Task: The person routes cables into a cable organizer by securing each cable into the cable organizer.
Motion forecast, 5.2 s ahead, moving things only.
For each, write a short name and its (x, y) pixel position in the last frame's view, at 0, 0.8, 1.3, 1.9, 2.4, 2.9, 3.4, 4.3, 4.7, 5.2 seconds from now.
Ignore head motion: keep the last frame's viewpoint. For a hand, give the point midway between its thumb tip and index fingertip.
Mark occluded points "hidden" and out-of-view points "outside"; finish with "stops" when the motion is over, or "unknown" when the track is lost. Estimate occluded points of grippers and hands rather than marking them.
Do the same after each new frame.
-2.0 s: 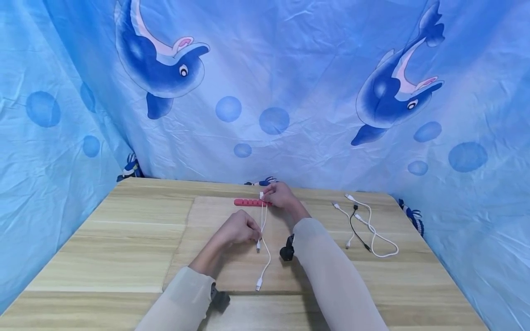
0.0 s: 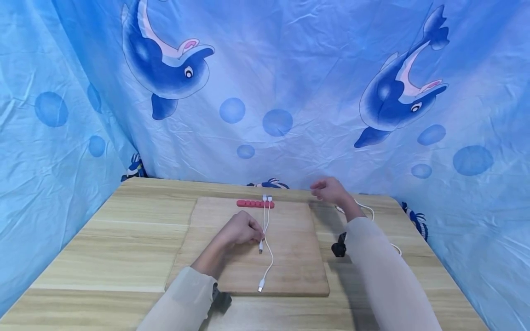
short white USB cable: hidden (354, 235) (352, 228) (349, 224) (346, 220) (340, 206) (324, 196) (288, 193) (276, 195) (270, 192)
left hand: (257, 239) (258, 239) (257, 240) (258, 239) (258, 239) (258, 239) (258, 239) (258, 231) (258, 220) (261, 221)
right hand: (308, 190) (334, 206) (333, 208) (330, 201) (328, 193) (322, 183) (310, 170) (278, 167) (266, 171) (260, 166)

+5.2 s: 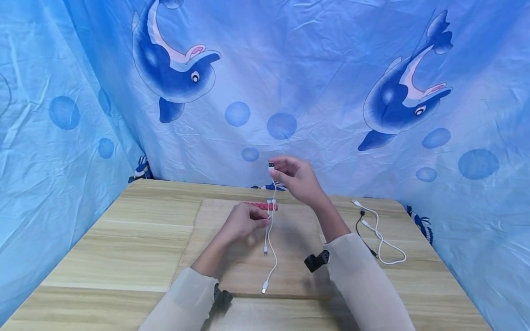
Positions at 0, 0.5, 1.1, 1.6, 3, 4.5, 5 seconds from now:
short white USB cable: (274, 194) (269, 202) (265, 217) (264, 223) stops
left hand: (265, 223) (263, 236) (256, 246) stops
right hand: (264, 168) (263, 173) (263, 192) (262, 200) (259, 200) (261, 200) (275, 195)

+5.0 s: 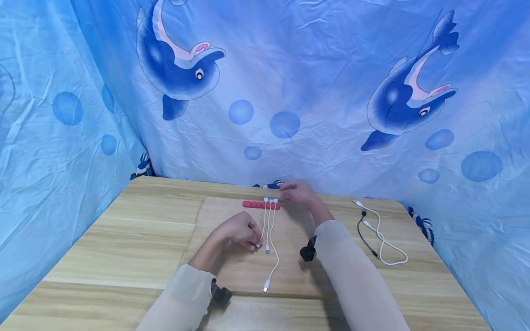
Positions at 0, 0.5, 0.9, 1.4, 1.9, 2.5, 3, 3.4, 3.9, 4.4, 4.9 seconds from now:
short black USB cable: (360, 234) (360, 234) (360, 234) (360, 234) (359, 234) (359, 234) (359, 235) (358, 234) (355, 232) (350, 223) (342, 203)
right hand: (277, 194) (312, 192) (341, 197) (361, 207) (366, 215) (362, 215) (361, 214) (363, 213) (362, 206) (357, 197) (352, 188)

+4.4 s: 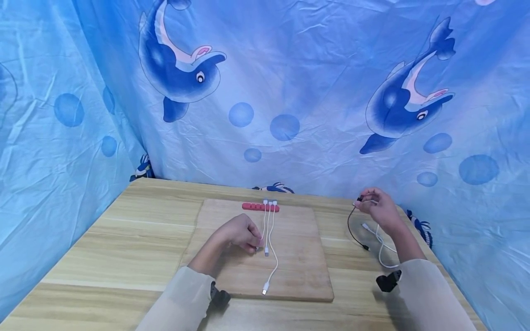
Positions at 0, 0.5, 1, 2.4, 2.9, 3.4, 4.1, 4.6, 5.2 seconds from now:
short black USB cable: (349, 225) (341, 205) (319, 195) (267, 199) (275, 202) (278, 210) (271, 216) (263, 215) (259, 221)
left hand: (256, 247) (256, 247) (257, 240) (261, 231) (255, 224) (255, 235) (254, 244) (251, 242) (247, 242)
right hand: (356, 200) (351, 191) (336, 181) (285, 186) (296, 182) (295, 186) (281, 187) (264, 186) (259, 197)

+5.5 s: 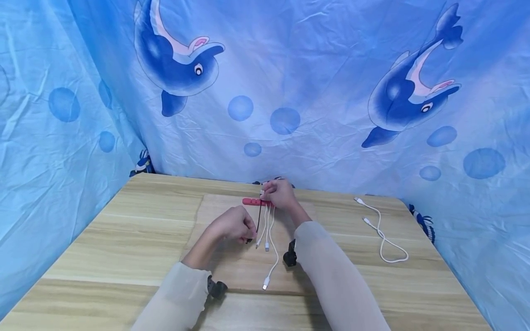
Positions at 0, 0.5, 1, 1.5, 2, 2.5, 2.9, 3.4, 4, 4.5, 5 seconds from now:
long white USB cable: (383, 238) (383, 238) (383, 238) (383, 238) (383, 238) (383, 238) (383, 238) (383, 238) (383, 238) (377, 221) (372, 225)
right hand: (257, 195) (257, 195) (256, 195) (256, 194) (262, 192) (294, 188) (322, 186) (349, 191) (360, 199) (357, 202) (353, 204)

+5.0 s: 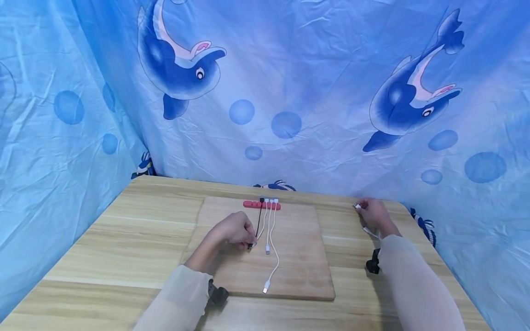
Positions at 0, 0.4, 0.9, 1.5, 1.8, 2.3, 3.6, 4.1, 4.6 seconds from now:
short black USB cable: (259, 222) (258, 222) (259, 222) (259, 221) (259, 222) (259, 222) (255, 243) stops
long white USB cable: (374, 235) (375, 239) (376, 244) (372, 248) hidden hidden (318, 203) (297, 203) (290, 207)
left hand: (249, 244) (249, 244) (249, 243) (249, 244) (250, 244) (250, 244) (266, 223) (284, 204) (283, 198)
right hand: (354, 208) (353, 205) (354, 202) (357, 196) (357, 190) (354, 180) (321, 148) (302, 147) (290, 148)

